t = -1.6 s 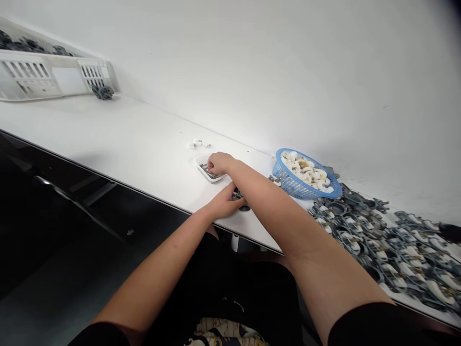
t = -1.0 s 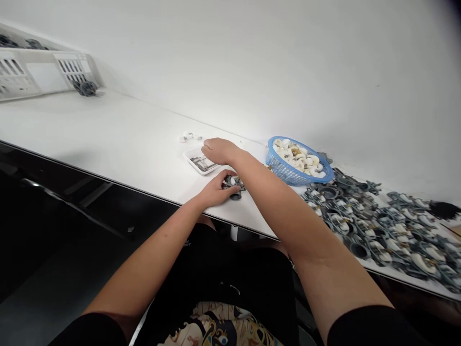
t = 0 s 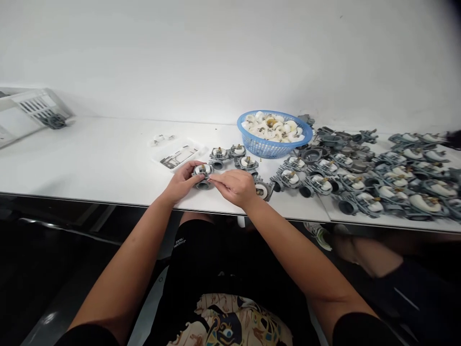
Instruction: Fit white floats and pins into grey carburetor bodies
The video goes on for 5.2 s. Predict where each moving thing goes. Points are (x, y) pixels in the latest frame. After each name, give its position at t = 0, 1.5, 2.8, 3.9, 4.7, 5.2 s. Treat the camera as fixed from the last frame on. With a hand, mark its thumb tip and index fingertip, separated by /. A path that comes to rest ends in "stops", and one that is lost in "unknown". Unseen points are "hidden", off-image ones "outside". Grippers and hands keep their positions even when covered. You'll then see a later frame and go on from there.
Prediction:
thin metal pin: (209, 178) hidden hidden hidden (273, 190) (274, 194)
left hand: (206, 175)/(204, 165) (255, 203)/(249, 183) (255, 195)/(247, 195) (260, 195)/(248, 201) (256, 198)/(255, 199) (257, 203)/(254, 205)
right hand: (211, 181)/(209, 179) (278, 191)/(272, 187) (282, 189)/(274, 186) (280, 188)/(273, 184) (281, 194)/(274, 192) (279, 197)/(273, 195)

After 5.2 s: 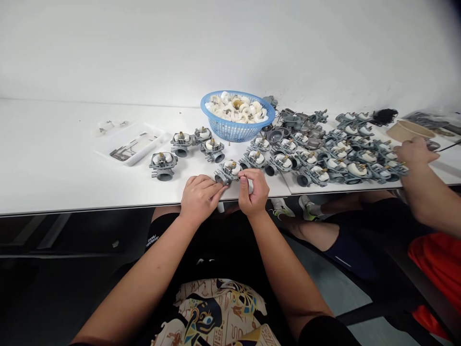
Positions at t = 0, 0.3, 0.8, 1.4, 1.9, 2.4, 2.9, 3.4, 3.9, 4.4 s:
thin metal pin: (238, 176) (239, 176) (239, 176) (240, 176) (238, 176) (238, 175) (236, 177) (234, 180) (196, 201) (173, 178)
left hand: (225, 187)/(223, 189) (231, 192)/(225, 190) (229, 174)/(223, 165) (228, 174)/(224, 168) (230, 172)/(223, 169) (229, 173)/(220, 169) (195, 175)/(160, 155) (175, 167)/(161, 148) (172, 168)/(164, 158) (166, 173)/(165, 159)
right hand: (244, 178)/(238, 176) (244, 179)/(238, 177) (243, 180)/(238, 178) (243, 180)/(238, 177) (242, 180)/(237, 178) (243, 180)/(237, 178) (245, 181)/(238, 179) (238, 180)/(235, 179) (199, 203)/(193, 203) (178, 181)/(175, 186)

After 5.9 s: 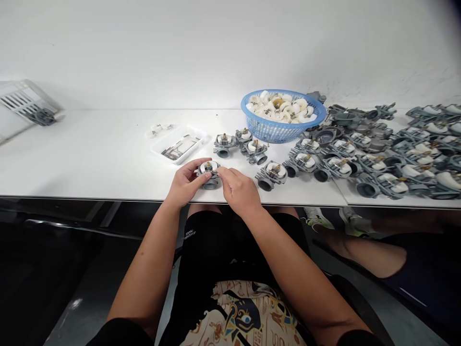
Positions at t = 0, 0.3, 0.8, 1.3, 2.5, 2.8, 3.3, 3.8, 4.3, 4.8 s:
right hand: (225, 176)/(214, 170) (225, 177)/(214, 171) (224, 174)/(217, 173) (225, 175)/(217, 173) (218, 174)/(218, 174) (217, 175)/(215, 175) (217, 175)/(215, 176) (217, 173)/(214, 173) (218, 174)/(215, 174) (211, 191)/(224, 166)

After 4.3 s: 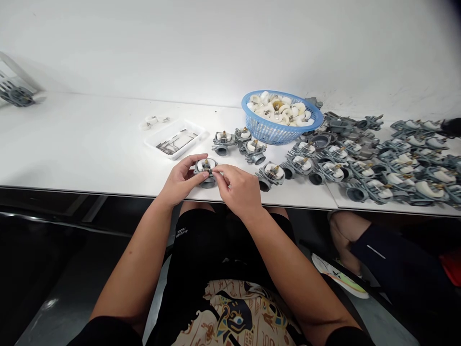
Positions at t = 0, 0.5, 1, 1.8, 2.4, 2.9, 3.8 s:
grey carburetor body with white float: (205, 170) (206, 169) (207, 172) (209, 168) (210, 167) (211, 167) (238, 162)
left hand: (209, 173)/(209, 157) (209, 173)/(209, 154) (209, 173)/(208, 154) (212, 173)/(206, 159) (215, 171)/(203, 158) (220, 179)/(206, 157) (242, 177)/(228, 150)
right hand: (217, 172)/(213, 172) (208, 188)/(223, 164) (202, 188)/(214, 159) (213, 183)/(216, 167) (214, 189)/(226, 196) (211, 237)/(221, 242) (226, 234)/(229, 239)

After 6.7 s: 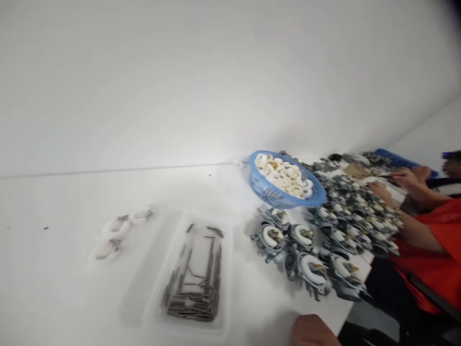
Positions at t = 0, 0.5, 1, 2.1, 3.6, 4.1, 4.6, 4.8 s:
white plastic float: hidden hidden hidden hidden hidden (291, 167) (345, 176) (453, 259)

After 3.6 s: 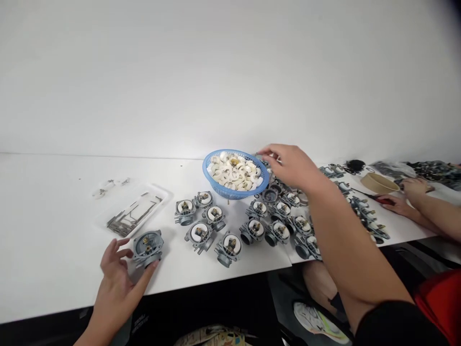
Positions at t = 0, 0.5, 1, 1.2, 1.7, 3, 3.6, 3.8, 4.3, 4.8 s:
white plastic float: hidden (250, 166) (229, 165) (180, 196) (116, 267) (122, 235) (142, 232) (144, 231) (140, 240) (141, 243)
left hand: (154, 264)/(113, 237) (148, 263)/(135, 239) (107, 271)/(115, 242) (91, 287)/(90, 253) (126, 283)/(87, 253) (130, 235)/(131, 239) (130, 235)/(141, 234) (135, 238)/(141, 230) (130, 249)/(140, 229) (148, 256)/(140, 230)
right hand: (263, 158)/(256, 157) (253, 168)/(253, 164) (224, 169)/(228, 162) (176, 206)/(174, 194) (113, 261)/(101, 273) (126, 241)/(121, 232) (142, 243)/(141, 229) (147, 236)/(142, 227) (146, 244)/(139, 231) (154, 248)/(143, 232)

